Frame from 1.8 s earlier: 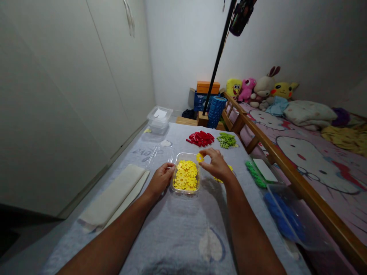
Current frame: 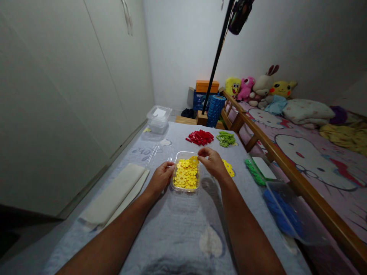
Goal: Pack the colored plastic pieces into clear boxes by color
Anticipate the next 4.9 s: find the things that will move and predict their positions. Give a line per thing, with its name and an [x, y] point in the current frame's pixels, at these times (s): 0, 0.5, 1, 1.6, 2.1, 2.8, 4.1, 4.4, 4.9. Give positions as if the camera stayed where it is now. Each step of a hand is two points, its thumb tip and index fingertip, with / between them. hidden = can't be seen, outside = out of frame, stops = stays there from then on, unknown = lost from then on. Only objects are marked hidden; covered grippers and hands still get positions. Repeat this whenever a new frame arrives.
yellow plastic piece: hidden hidden hidden [218, 167] [195, 165] hidden hidden hidden hidden
right hand: [199, 158]/[199, 156] [212, 153]/[209, 150] [225, 171]/[225, 167] [221, 172]/[219, 173] [197, 168]/[196, 166] [217, 176]/[216, 175] [223, 176]/[221, 175] [221, 182]/[220, 179] [219, 182]/[218, 177]

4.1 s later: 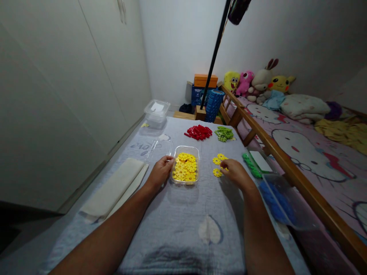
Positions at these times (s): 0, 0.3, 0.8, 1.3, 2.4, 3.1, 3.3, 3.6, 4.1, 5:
yellow plastic piece: [217, 173] [216, 173] [217, 172] [186, 169] hidden hidden hidden hidden hidden hidden
yellow plastic piece: [216, 160] [216, 160] [216, 160] [216, 160] [211, 163] [180, 168] hidden hidden hidden hidden
yellow plastic piece: hidden hidden hidden hidden hidden [227, 168] [227, 168] [227, 168] [227, 169] [187, 166]
right hand: [221, 169]/[219, 168] [219, 175]/[218, 173] [218, 175]/[217, 170] [186, 177]/[184, 167] [210, 165]/[212, 162] [179, 172]/[180, 166] [193, 159]/[194, 158] [227, 159]/[227, 159] [226, 168]/[227, 167] [193, 167]/[190, 167]

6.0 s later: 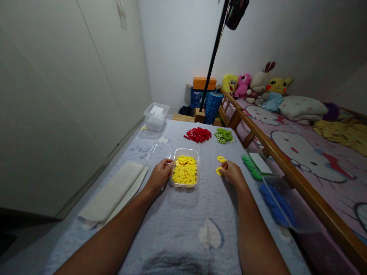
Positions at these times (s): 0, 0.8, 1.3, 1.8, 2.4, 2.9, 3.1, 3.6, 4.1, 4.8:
yellow plastic piece: [219, 170] [183, 160] hidden hidden hidden hidden hidden hidden hidden hidden
yellow plastic piece: [225, 163] [225, 163] [225, 162] [228, 163] [192, 168] hidden hidden hidden hidden hidden
yellow plastic piece: [221, 159] [221, 159] [221, 159] [221, 159] [221, 159] [221, 159] [219, 159] [197, 163] hidden hidden
left hand: [176, 163]/[175, 164] [176, 163]/[175, 163] [176, 163]/[175, 164] [176, 163]/[175, 164] [177, 163]/[175, 164] [176, 163]/[175, 164] [176, 163]/[175, 164] [176, 163]/[175, 163] [170, 161]/[170, 160] [164, 162]/[165, 161]
right hand: [220, 170]/[221, 168] [187, 162]/[185, 160] [226, 161]/[226, 156] [227, 164]/[228, 162] [193, 172]/[191, 165] [221, 161]/[220, 155] [220, 162]/[219, 158] [196, 165]/[195, 162] [204, 159]/[204, 159] [205, 162]/[203, 162]

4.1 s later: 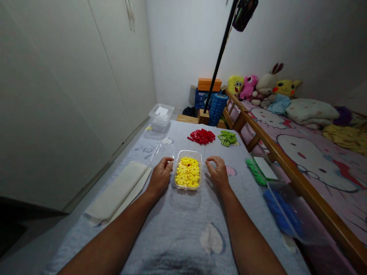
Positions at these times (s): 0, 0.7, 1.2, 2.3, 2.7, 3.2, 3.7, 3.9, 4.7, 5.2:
clear plastic lid: [162, 154] [162, 153] [173, 147] [190, 150] [189, 160] [188, 167] stops
left hand: [173, 163]/[174, 161] [168, 163]/[169, 162] [165, 158]/[166, 161] [174, 162]/[174, 164] [178, 169]/[173, 174] [174, 176]/[169, 181] [175, 178]/[172, 182] [177, 179]/[172, 183] [177, 181]/[173, 182] [178, 181]/[172, 182]
right hand: [208, 162]/[207, 162] [208, 165]/[206, 165] [208, 165]/[206, 165] [203, 161]/[205, 153] [202, 163]/[204, 155] [201, 170]/[202, 157] [201, 170]/[201, 159] [200, 170]/[201, 159] [198, 174]/[203, 164] [197, 181]/[201, 170]

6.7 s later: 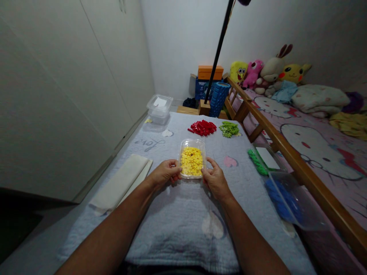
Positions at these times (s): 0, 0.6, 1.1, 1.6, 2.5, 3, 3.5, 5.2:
clear plastic box: [192, 161] [192, 161] [192, 160] [191, 160] [192, 160] [192, 160] [192, 160] [205, 158]
clear plastic lid: [192, 158] [192, 158] [192, 157] [191, 157] [192, 157] [192, 157] [191, 157] [205, 155]
right hand: [201, 169]/[205, 159] [198, 169]/[205, 159] [199, 169]/[205, 159] [199, 168]/[205, 160] [205, 158]/[205, 158] [202, 151]/[200, 151] [202, 151]/[202, 152] [213, 151]/[215, 152]

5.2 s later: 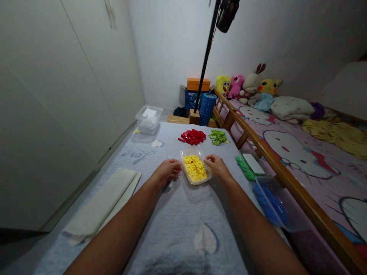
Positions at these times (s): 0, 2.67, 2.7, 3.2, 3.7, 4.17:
clear plastic box: [195, 167] [174, 157] stops
clear plastic lid: [195, 164] [174, 154] stops
pile of light green plastic pieces: [218, 137] [216, 152] [216, 152] [213, 164] [212, 166] [203, 174]
left hand: [183, 164]/[180, 166] [163, 151]/[162, 154] stops

